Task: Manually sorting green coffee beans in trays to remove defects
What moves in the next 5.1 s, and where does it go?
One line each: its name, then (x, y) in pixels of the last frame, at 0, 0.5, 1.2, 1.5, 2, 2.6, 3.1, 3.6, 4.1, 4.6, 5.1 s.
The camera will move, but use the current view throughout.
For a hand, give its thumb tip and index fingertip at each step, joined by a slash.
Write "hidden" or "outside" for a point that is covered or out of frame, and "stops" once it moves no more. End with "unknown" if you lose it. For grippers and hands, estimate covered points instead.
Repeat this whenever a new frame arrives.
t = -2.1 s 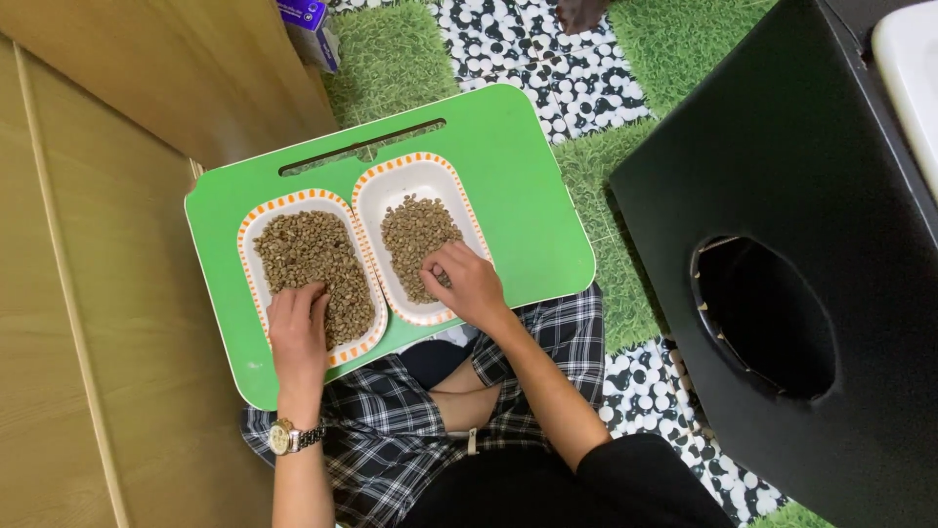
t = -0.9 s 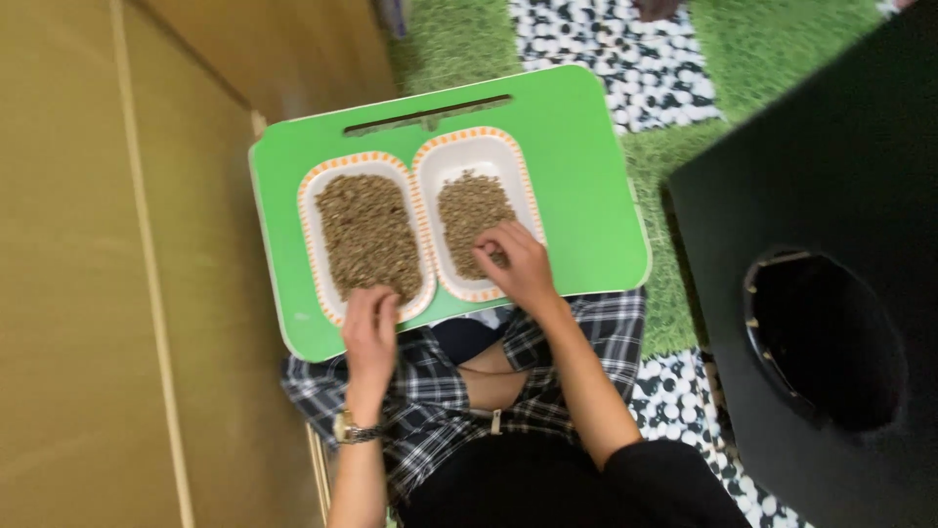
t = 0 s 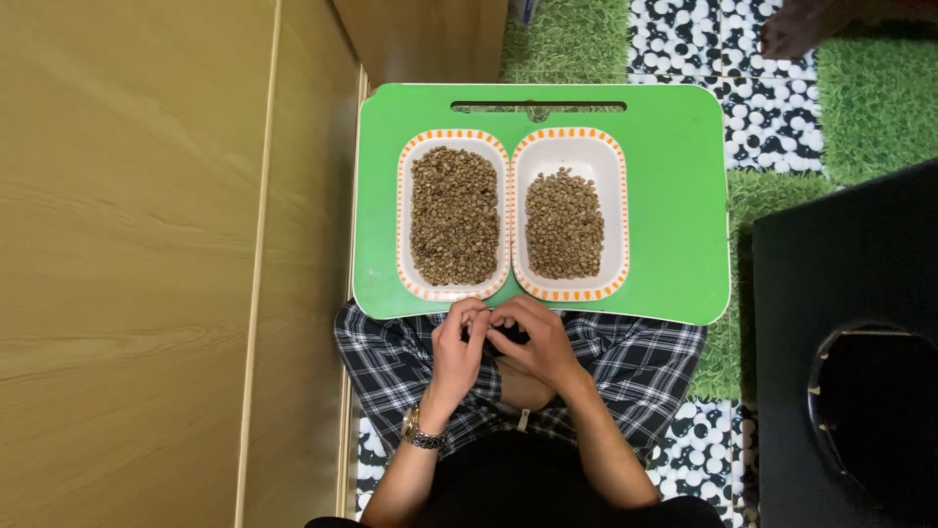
green coffee bean: (488, 312) (516, 306) (525, 294) (522, 293) hidden hidden hidden hidden hidden hidden hidden
left hand: (484, 311)/(487, 310) (512, 308)/(515, 302) (524, 300)/(529, 297) (525, 299)/(526, 295) (482, 273)/(459, 257) (479, 256)/(468, 244) (473, 260)/(468, 240) (467, 259)/(465, 240) (464, 260)/(464, 251) (461, 257)/(462, 255) (469, 255)/(472, 246)
right hand: (489, 326)/(489, 320) (518, 307)/(521, 307) (527, 297)/(531, 295) (526, 296)/(528, 297) (552, 273)/(554, 272) (487, 274)/(498, 249) (481, 270)/(479, 245) (478, 263)/(476, 249) (475, 260)/(475, 252) (474, 258)/(474, 251) (475, 250)/(478, 249)

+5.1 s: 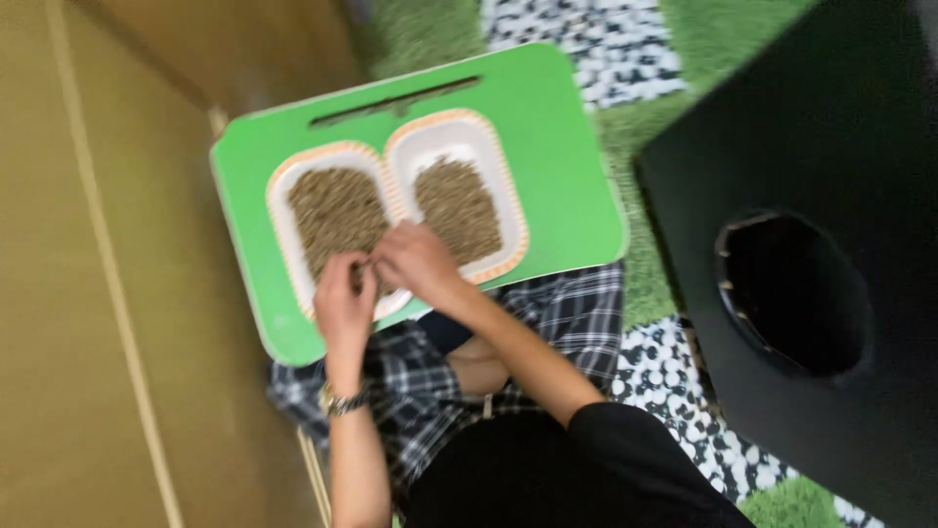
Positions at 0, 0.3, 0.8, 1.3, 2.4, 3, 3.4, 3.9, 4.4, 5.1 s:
left hand: (370, 272)/(369, 263) (370, 270)/(368, 263) (365, 272)/(363, 265) (361, 269)/(358, 264) (363, 266)/(358, 264) (380, 263)/(373, 257) (438, 253)/(434, 242) (455, 247)/(446, 238) (447, 248)/(443, 249) (364, 228)/(339, 206)
right hand: (378, 264)/(381, 262) (376, 263)/(381, 261) (374, 262)/(381, 262) (418, 240)/(421, 240) (449, 231)/(460, 233) (445, 234)/(455, 232) (451, 228)/(449, 219) (453, 217)/(446, 210) (449, 235)/(449, 219) (452, 247)/(465, 240)

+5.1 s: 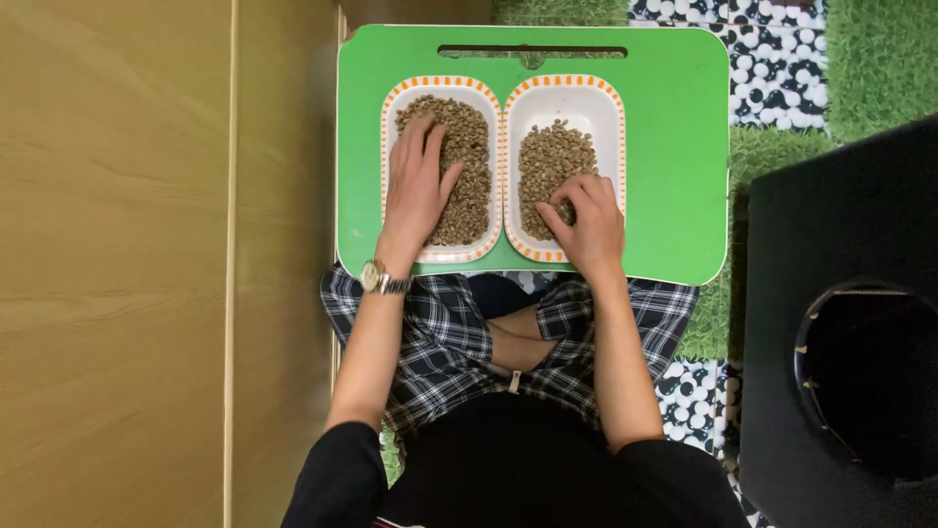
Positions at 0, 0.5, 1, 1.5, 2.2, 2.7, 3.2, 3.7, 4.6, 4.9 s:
left hand: (461, 161)/(445, 129) (483, 144)/(447, 100) (490, 122)/(451, 102) (479, 125)/(449, 121) (461, 147)/(448, 144) (439, 158)/(447, 182) (416, 216)/(439, 175) (421, 214)/(429, 191) (433, 209)/(434, 202) (433, 207)/(434, 203)
right hand: (541, 209)/(556, 206) (542, 205)/(555, 206) (542, 201)/(556, 204) (543, 198)/(556, 200) (535, 206)/(546, 206) (534, 207)/(548, 207) (535, 204)/(548, 205) (536, 201)/(546, 199) (444, 211)/(447, 200) (444, 209)/(448, 204)

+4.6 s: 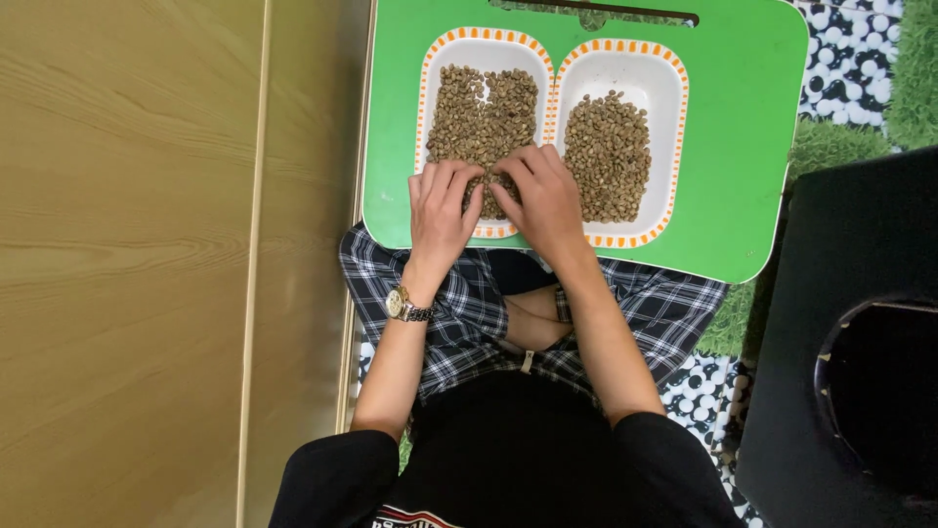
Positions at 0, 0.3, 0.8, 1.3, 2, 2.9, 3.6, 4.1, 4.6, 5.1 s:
left hand: (481, 182)/(484, 173) (481, 179)/(484, 176) (490, 173)/(492, 169) (479, 169)/(482, 162) (580, 202)/(586, 200) (589, 198)/(598, 190) (500, 171)/(492, 149) (499, 165)/(502, 150) (478, 173)/(484, 162) (478, 176)/(485, 162)
right hand: (491, 184)/(496, 172) (490, 182)/(496, 177) (497, 171)/(505, 172) (572, 177)/(576, 178) (579, 200)/(580, 198) (597, 199)/(600, 199) (525, 165)/(532, 137) (500, 161)/(506, 147) (494, 180)/(492, 159) (495, 176)/(490, 161)

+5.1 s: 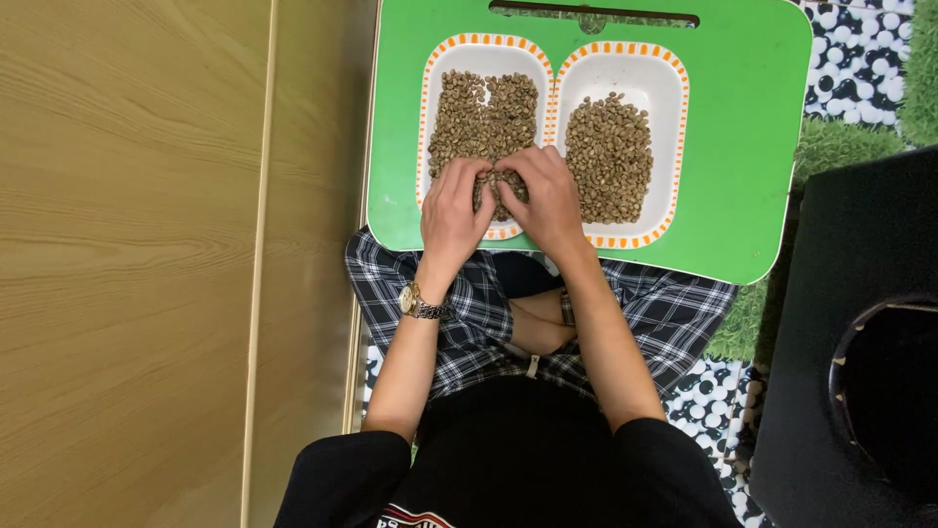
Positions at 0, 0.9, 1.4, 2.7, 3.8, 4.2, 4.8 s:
green coffee bean: hidden (499, 181) (503, 183) (602, 164) (621, 122) hidden hidden
left hand: (485, 184)/(492, 170) (494, 184)/(494, 180) (499, 186)/(505, 180) (601, 178)/(605, 175) (610, 141)/(616, 138) (609, 114)/(610, 110) (511, 198)/(514, 192)
right hand: (502, 184)/(497, 170) (507, 182)/(499, 177) (506, 182)/(500, 175) (604, 170)/(607, 162) (620, 140)/(625, 132) (622, 129)/(628, 122) (600, 137)/(609, 132)

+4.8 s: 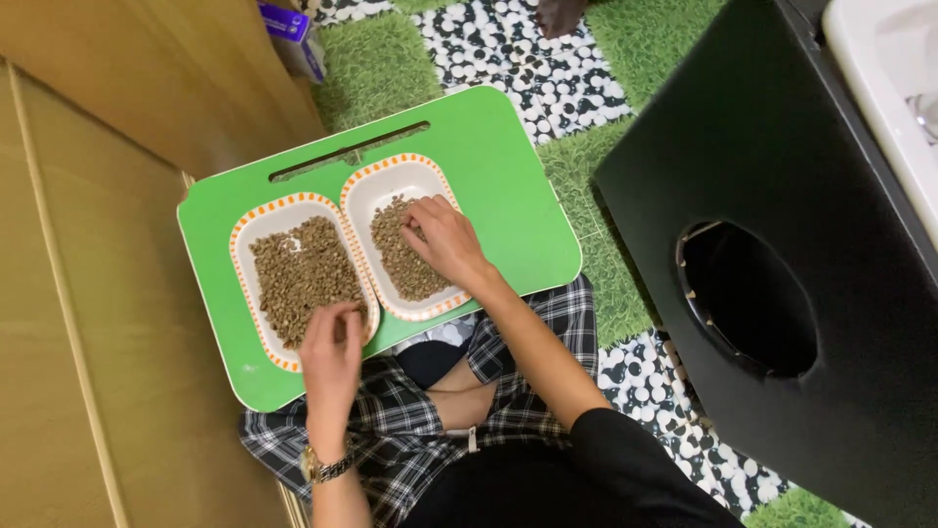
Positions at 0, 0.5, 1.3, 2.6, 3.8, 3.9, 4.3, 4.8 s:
left hand: (354, 315)/(356, 308) (342, 315)/(329, 303) (342, 319)/(325, 302) (344, 306)/(336, 296) (331, 322)/(329, 319) (333, 324)/(331, 322) (348, 317)/(344, 316) (421, 288)/(420, 286)
right hand: (406, 233)/(410, 226) (351, 305)/(349, 284) (352, 308)/(342, 295) (350, 297)/(352, 289) (438, 263)/(437, 258) (438, 262)/(439, 258) (438, 261)/(440, 257) (445, 263)/(449, 260)

